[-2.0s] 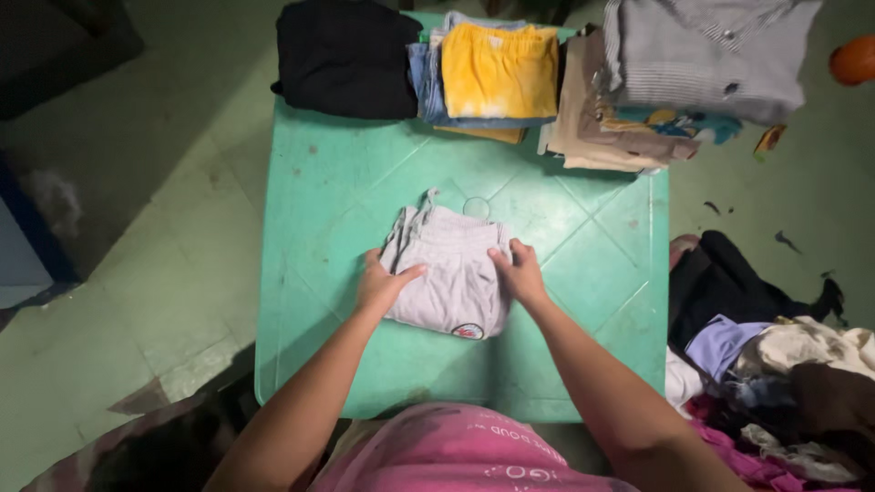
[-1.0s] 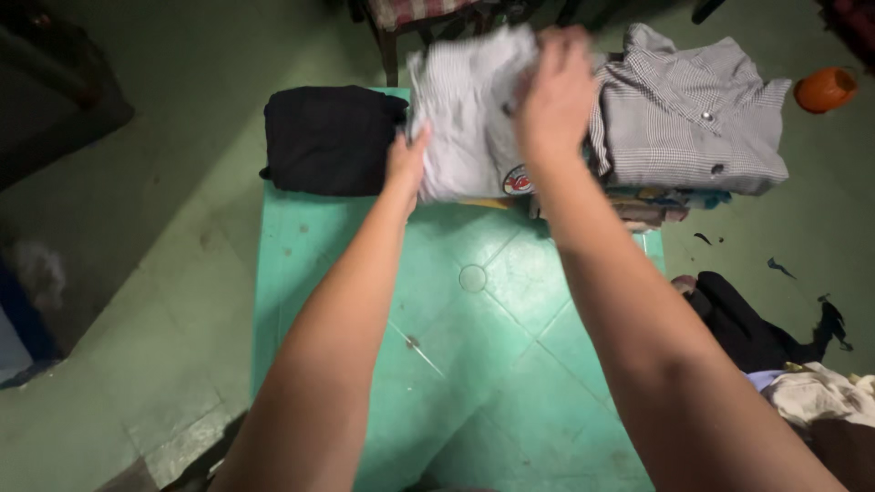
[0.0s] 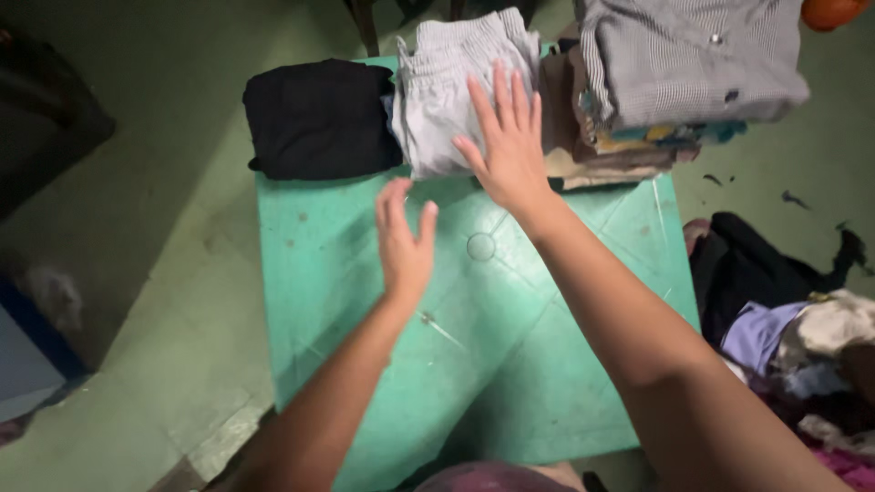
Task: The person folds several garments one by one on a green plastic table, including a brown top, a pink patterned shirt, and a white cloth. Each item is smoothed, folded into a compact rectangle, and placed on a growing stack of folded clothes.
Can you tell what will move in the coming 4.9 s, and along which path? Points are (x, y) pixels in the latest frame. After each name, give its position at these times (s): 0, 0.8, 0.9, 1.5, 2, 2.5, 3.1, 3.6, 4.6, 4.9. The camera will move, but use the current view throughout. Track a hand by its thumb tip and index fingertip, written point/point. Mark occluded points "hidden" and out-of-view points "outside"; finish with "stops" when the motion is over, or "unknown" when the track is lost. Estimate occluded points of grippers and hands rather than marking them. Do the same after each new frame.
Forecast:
brown halter top with straps: (855, 376) (855, 376) (855, 376) (855, 376) (865, 377) outside (674, 282) (545, 323) (620, 246) (530, 333)
left hand: (430, 207)/(405, 184) (572, 324)/(559, 296) (613, 337)/(597, 313) (843, 428)/(815, 405) (853, 480)/(828, 463) outside (797, 408)/(765, 362) (513, 425)/(488, 412) (588, 408)/(591, 316) (502, 436)/(500, 401)
right hand: (456, 143)/(474, 82) (689, 434)/(701, 398) (743, 470)/(752, 436) outside outside outside outside (672, 393)/(680, 389) (838, 384)/(839, 339) (661, 430)/(640, 412)

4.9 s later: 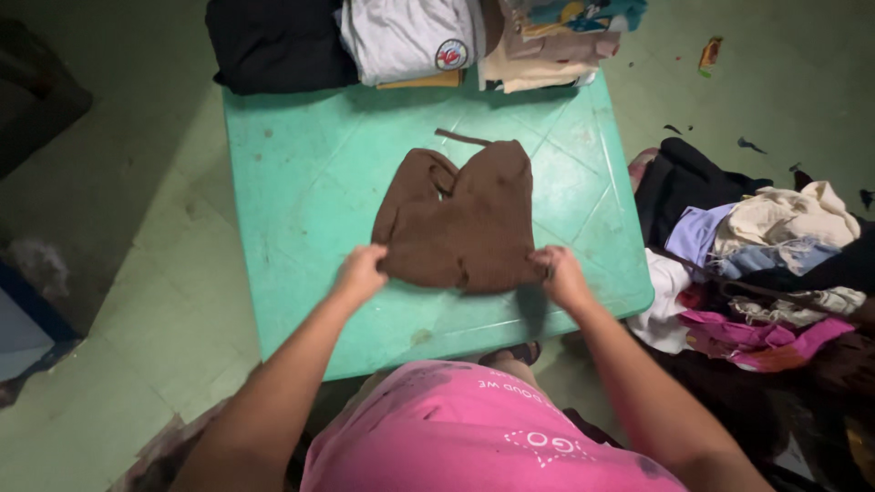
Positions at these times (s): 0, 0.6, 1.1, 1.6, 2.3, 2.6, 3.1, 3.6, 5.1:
brown halter top with straps: (458, 225) (453, 240) (464, 248) (481, 257) (511, 258) (590, 161) (459, 225) (454, 227) (474, 234)
left hand: (392, 273)/(392, 244) (429, 304)/(423, 260) (404, 346)/(416, 333) (395, 319)/(386, 316) (435, 215)/(435, 193) (486, 145)/(473, 107) (347, 171)/(351, 157) (426, 325)/(426, 308) (383, 291)/(384, 273)
right hand: (546, 274)/(528, 260) (521, 326)/(506, 309) (553, 313)/(545, 289) (572, 281)/(571, 276) (605, 205)/(599, 194) (772, 109)/(789, 128) (457, 343)/(436, 321) (555, 233)/(542, 215) (583, 252)/(584, 236)

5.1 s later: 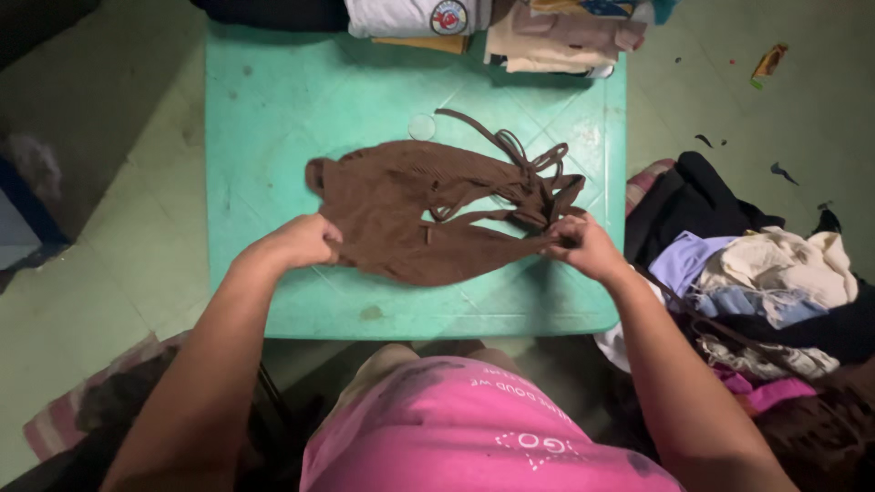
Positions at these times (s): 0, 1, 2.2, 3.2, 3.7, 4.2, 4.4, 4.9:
brown halter top with straps: (431, 212) (409, 184) (440, 145) (443, 214) (439, 208) stops
left hand: (333, 256)/(340, 237) (356, 170)/(357, 138) (324, 129)/(332, 118) (347, 213)/(337, 206) (347, 191)/(340, 206) (340, 171)/(348, 175) (337, 175)/(351, 174) (335, 163)/(353, 163)
right hand: (549, 251)/(555, 234) (396, 186)/(404, 161) (512, 202)/(516, 200) (491, 199)/(505, 193) (448, 248)/(456, 228) (504, 222)/(510, 235) (523, 206)/(523, 211) (533, 189)/(539, 171)

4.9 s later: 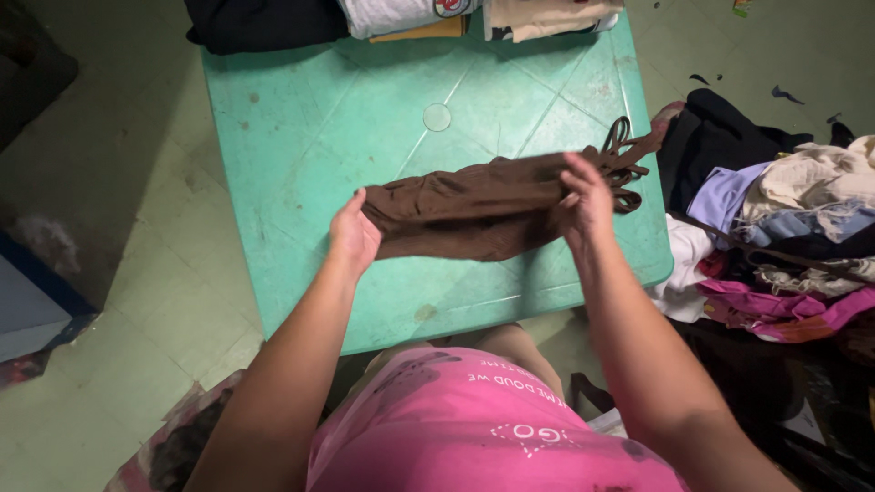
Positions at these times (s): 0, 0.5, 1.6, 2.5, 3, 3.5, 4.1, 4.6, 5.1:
brown halter top with straps: (476, 208) (477, 209) (480, 201) (570, 180) (620, 137) (618, 128) (525, 199) (517, 175) (520, 183)
left hand: (361, 188)/(377, 184) (370, 207)/(367, 194) (452, 232)/(447, 187) (555, 128)/(564, 155) (590, 134)/(609, 33) (540, 178)/(573, 148) (499, 220)/(496, 203) (503, 157)/(473, 136) (522, 168)/(478, 122)
right hand: (564, 173)/(566, 154) (551, 225)/(563, 204) (558, 209)/(598, 190) (636, 188)/(629, 159) (705, 99)/(689, 83) (670, 191)/(664, 137) (568, 222)/(562, 214) (532, 171)/(566, 151) (556, 153)/(579, 158)

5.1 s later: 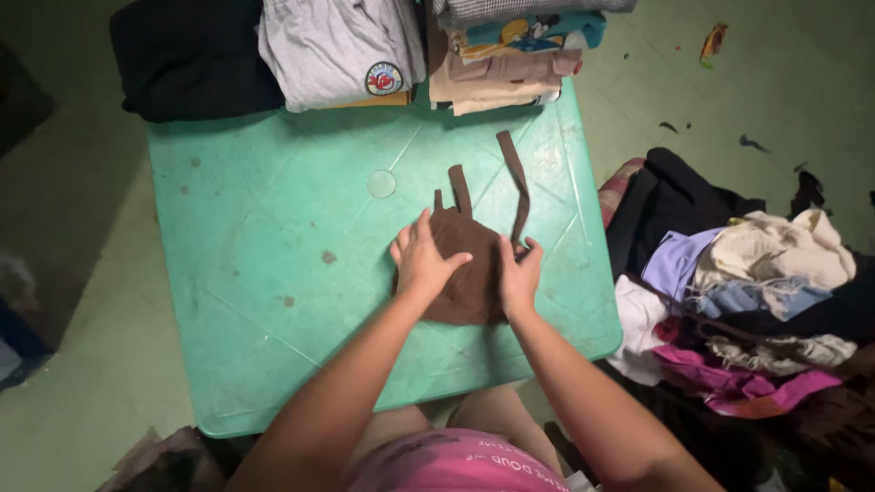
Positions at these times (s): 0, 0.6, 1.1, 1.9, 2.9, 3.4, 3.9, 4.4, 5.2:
brown halter top with straps: (468, 271) (461, 283) (460, 287) (449, 301) outside outside outside stops
bright pink garment: (745, 385) (745, 385) (745, 385) (745, 385) (745, 385) (745, 385) (745, 385) (745, 385) (796, 382)
left hand: (469, 257)/(423, 210) (467, 318)/(465, 283) (455, 275)/(413, 260) (430, 303)/(417, 278) outside outside (513, 14)/outside (540, 274)/(548, 243) (612, 363)/(605, 335)
right hand: (504, 238)/(530, 238) (483, 225)/(487, 217) (493, 263)/(500, 257) (474, 295)/(456, 282) outside outside (580, 6)/outside (593, 282)/(596, 260) (767, 381)/(800, 380)

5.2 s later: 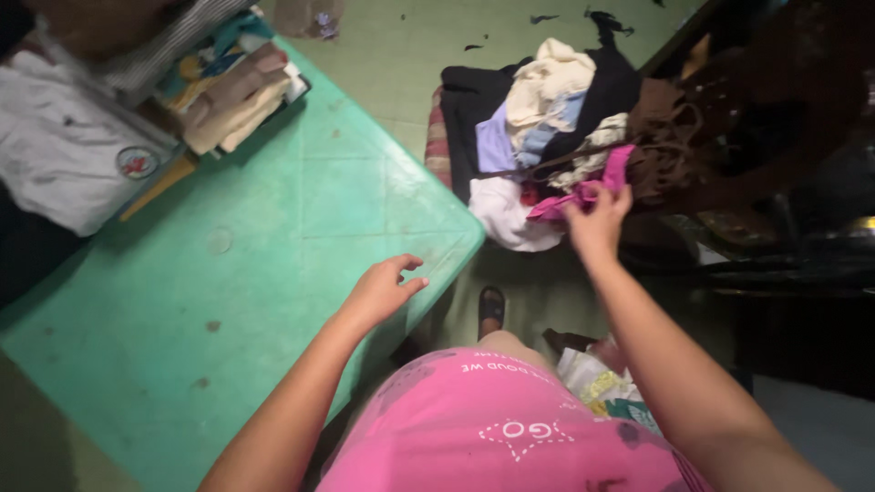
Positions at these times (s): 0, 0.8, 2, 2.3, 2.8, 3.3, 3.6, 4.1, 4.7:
brown garment with long straps: (659, 144) (657, 119) (567, 162) (558, 120) (560, 158) (628, 144) (676, 98) (494, 133) (320, 251)
bright pink garment: (585, 191) (673, 167) (617, 155) (613, 141) (637, 178) stops
crumpled off-white cloth: (595, 148) (595, 148) (620, 75) (663, 74) (653, 83) (653, 83) (653, 83) (653, 83) (588, 132)
left hand: (424, 281)/(416, 263) (574, 154)/(568, 119) (538, 213)/(529, 205) (528, 108)/(527, 91) (521, 163)/(513, 156) (614, 164)/(628, 128) (579, 159)/(579, 128) (447, 136)/(441, 106) (311, 226)/(271, 210)
right hand: (567, 206)/(589, 187) (560, 158)/(559, 136) (656, 143)/(646, 116) (641, 140)/(647, 96) (622, 168)/(630, 122) (704, 80)/(690, 87) outside (593, 96)/(640, 50) (564, 179)/(569, 141)

